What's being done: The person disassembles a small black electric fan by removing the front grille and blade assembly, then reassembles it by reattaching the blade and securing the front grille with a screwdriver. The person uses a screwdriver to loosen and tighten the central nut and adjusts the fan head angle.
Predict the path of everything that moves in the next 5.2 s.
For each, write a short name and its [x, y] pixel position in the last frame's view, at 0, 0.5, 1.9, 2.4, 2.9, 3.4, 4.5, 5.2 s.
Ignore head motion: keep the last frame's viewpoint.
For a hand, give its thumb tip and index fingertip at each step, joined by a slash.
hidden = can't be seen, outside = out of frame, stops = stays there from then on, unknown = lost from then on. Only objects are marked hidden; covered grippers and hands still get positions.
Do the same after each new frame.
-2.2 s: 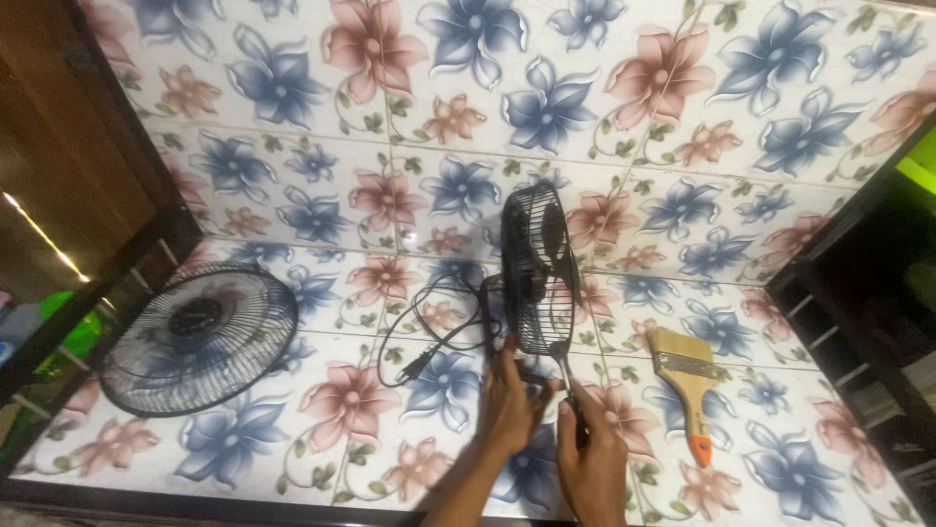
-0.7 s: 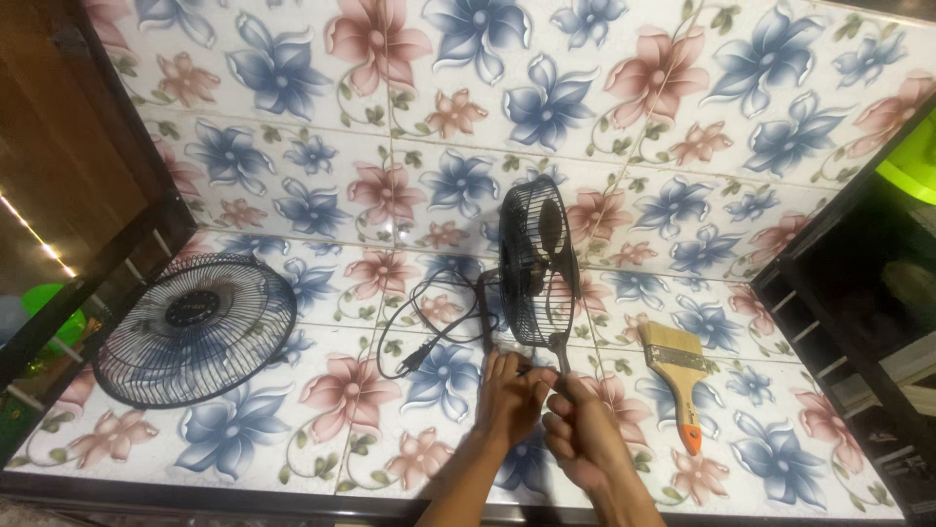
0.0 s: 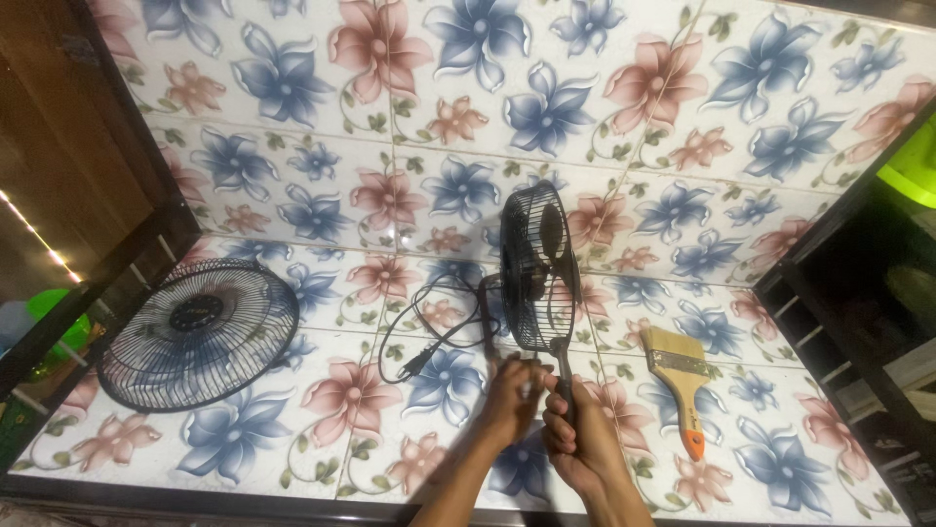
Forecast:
small black electric fan: [538, 274] [537, 276] [534, 268] [520, 270] [524, 264] stops
black-handled screwdriver: [566, 392] [567, 400] [563, 407] [549, 391] [545, 390] [551, 385] stops
left hand: [544, 373]/[547, 370] [567, 359]/[580, 372] [576, 377]/[580, 389] [546, 370]/[575, 364] [535, 371]/[558, 368] [537, 361]/[536, 369] [533, 335]/[564, 368] [527, 342]/[555, 372]
right hand: [574, 376]/[547, 380] [586, 385]/[564, 382] [549, 420]/[572, 405] [562, 401]/[569, 401] [532, 398]/[546, 397] [545, 395]/[538, 401] [562, 380]/[546, 393] [552, 368]/[542, 394]

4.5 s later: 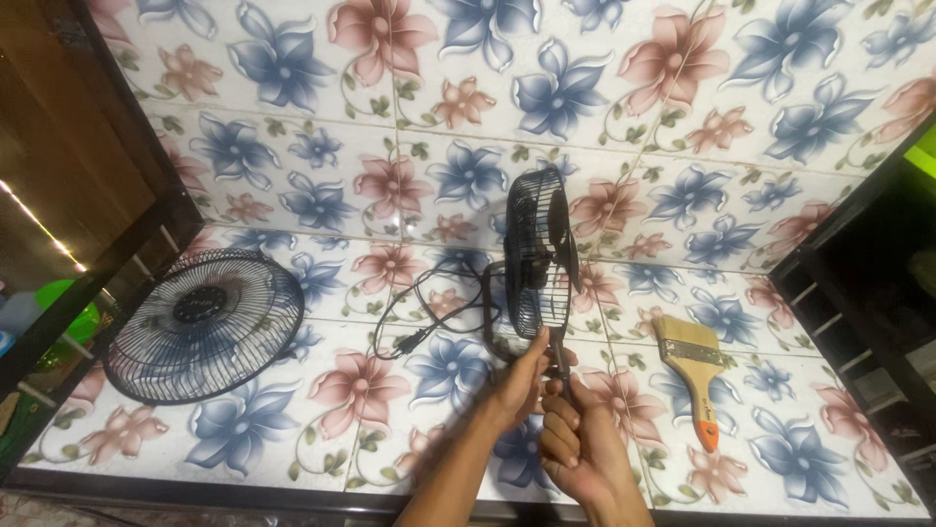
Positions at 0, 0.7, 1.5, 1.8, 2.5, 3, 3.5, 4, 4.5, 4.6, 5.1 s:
black-handled screwdriver: [565, 378] [558, 377] [554, 371] [554, 371] [554, 375] [559, 371] [546, 375] [542, 369] [540, 375] [539, 370] [535, 365]
left hand: [543, 329]/[576, 362] [538, 335]/[566, 366] [540, 325]/[567, 359] [536, 330]/[571, 362] [531, 333]/[565, 363] [535, 337]/[565, 364] [533, 330]/[562, 365] [529, 327]/[562, 364] [527, 336]/[554, 365] [524, 333]/[559, 367] [521, 330]/[550, 365]
right hand: [574, 375]/[557, 388] [563, 363]/[553, 390] [564, 365]/[547, 382] [552, 378]/[543, 391] [565, 368]/[547, 371] [558, 384]/[565, 364] [558, 371]/[534, 363] [540, 368]/[525, 358] [552, 359]/[526, 369] [535, 371]/[522, 377] [535, 363]/[516, 377]

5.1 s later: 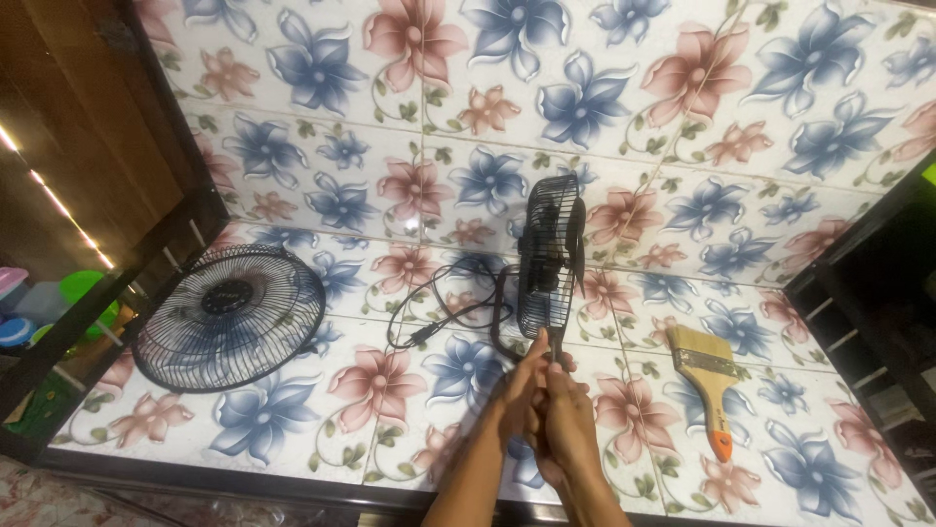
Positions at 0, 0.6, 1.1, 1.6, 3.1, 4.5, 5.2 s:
small black electric fan: [550, 262] [558, 257] [587, 267] [587, 266] [511, 265] [531, 289] [532, 304]
black-handled screwdriver: [556, 366] [550, 357] [623, 387] [626, 374] [626, 334] [631, 358] hidden
left hand: [540, 332]/[569, 368] [555, 353]/[581, 376] [611, 401]/[608, 381] [621, 430]/[609, 368] [442, 318]/[455, 338] [427, 307]/[441, 339] [432, 267]/[439, 279]
right hand: [555, 364]/[537, 378] [540, 363]/[537, 368] [620, 390]/[631, 368] [624, 366]/[623, 361] [611, 324]/[612, 324] [631, 343]/[632, 347] [631, 373]/[647, 360]

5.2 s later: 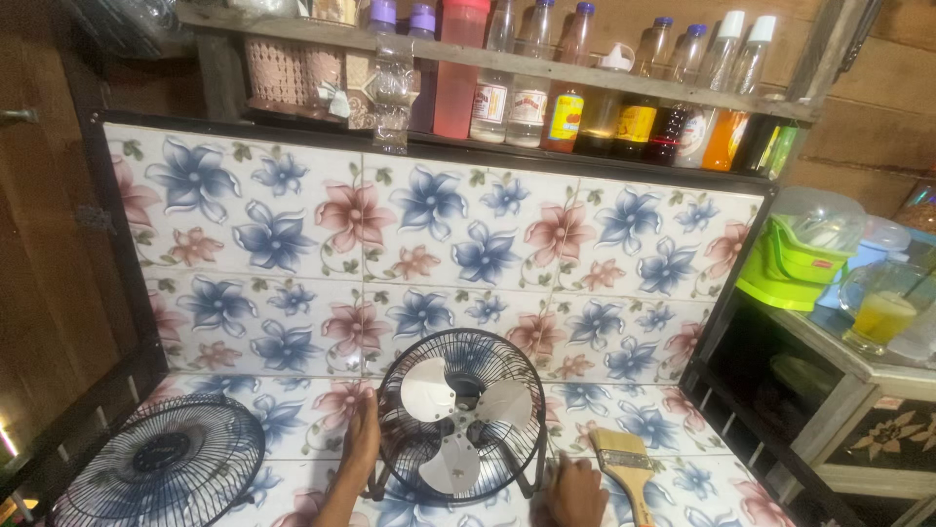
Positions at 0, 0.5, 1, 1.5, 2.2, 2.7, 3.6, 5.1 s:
round black front fan grille: [158, 468] [158, 468] [158, 468] [158, 468] [158, 468] [158, 468] [151, 488] [207, 471]
left hand: [370, 390]/[377, 403] [371, 388]/[375, 394] [373, 382]/[377, 392] [368, 436]/[378, 437] [366, 410]/[368, 419] [387, 418]/[368, 418] [101, 505]/[31, 497] [51, 513]/[33, 511]
right hand: [548, 467]/[561, 454] [536, 398]/[519, 400] [537, 401]/[524, 414] [546, 454]/[556, 438] [545, 494]/[557, 476] [547, 493]/[559, 477] [535, 472]/[549, 459] [247, 499]/[288, 453]

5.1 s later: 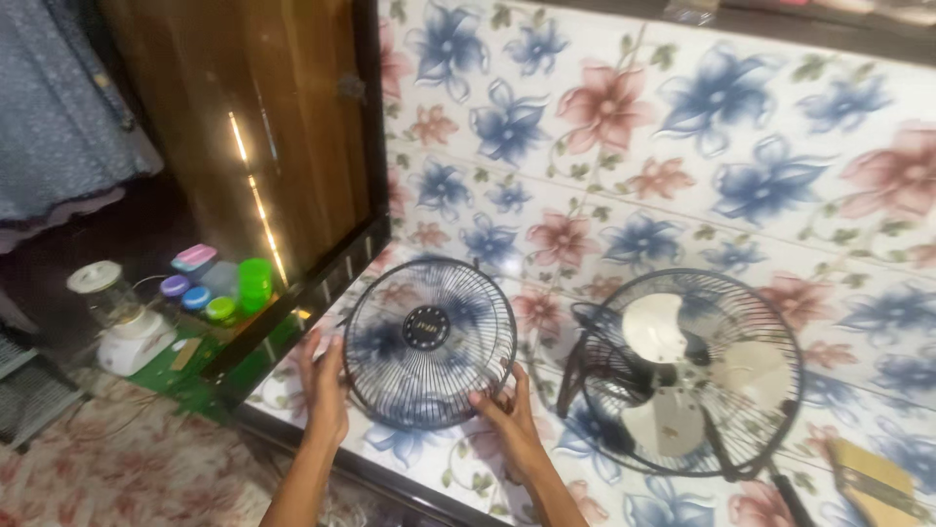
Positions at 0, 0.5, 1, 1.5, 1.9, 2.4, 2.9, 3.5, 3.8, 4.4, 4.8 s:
round black front fan grille: [429, 341] [529, 360] [685, 450] [750, 488] [741, 428] [727, 386] [720, 388] [730, 403] [726, 398] [726, 390] [713, 383]
left hand: [334, 345]/[321, 334] [432, 328]/[424, 305] [713, 365]/[688, 354] [863, 462]/[848, 396] [696, 401]/[641, 334] [677, 364]/[629, 321] [670, 374]/[628, 327] [701, 354]/[613, 303] [751, 364]/[689, 271] [743, 350]/[691, 277] [732, 352]/[678, 261]
right hand: [474, 394]/[506, 359] [610, 465]/[622, 415] outside [857, 506]/outside [914, 463]/[894, 447] [857, 382]/[853, 364] [844, 392]/[848, 368] [837, 365]/[874, 340] [791, 335]/[819, 311] [796, 329]/[838, 312] [782, 327]/[825, 314]

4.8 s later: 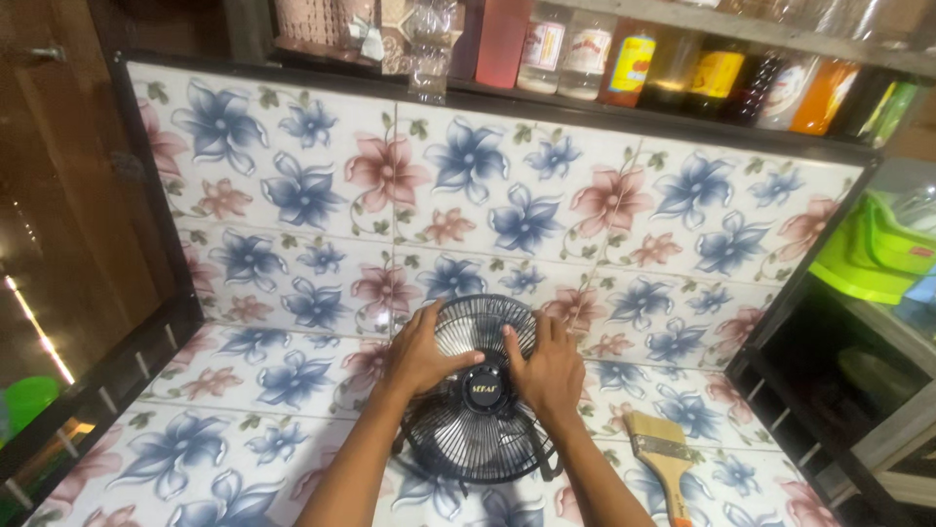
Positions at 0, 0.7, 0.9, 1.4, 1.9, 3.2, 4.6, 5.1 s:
round black front fan grille: [481, 389] [480, 386] [482, 392] [478, 388] [481, 389] [481, 386] [487, 373] [487, 362]
left hand: [483, 359]/[438, 294] [482, 356]/[440, 298] [509, 322]/[489, 296] [506, 309]/[497, 297] [507, 309]/[499, 299] [480, 340]/[458, 294] [484, 332]/[458, 299] [464, 464]/[478, 363]
right hand: [507, 329]/[535, 313] [507, 329]/[538, 317] [507, 334]/[539, 321] [508, 364]/[541, 322] [495, 487]/[522, 438] [603, 316]/[542, 325] [523, 378]/[538, 342] [524, 364]/[537, 326]

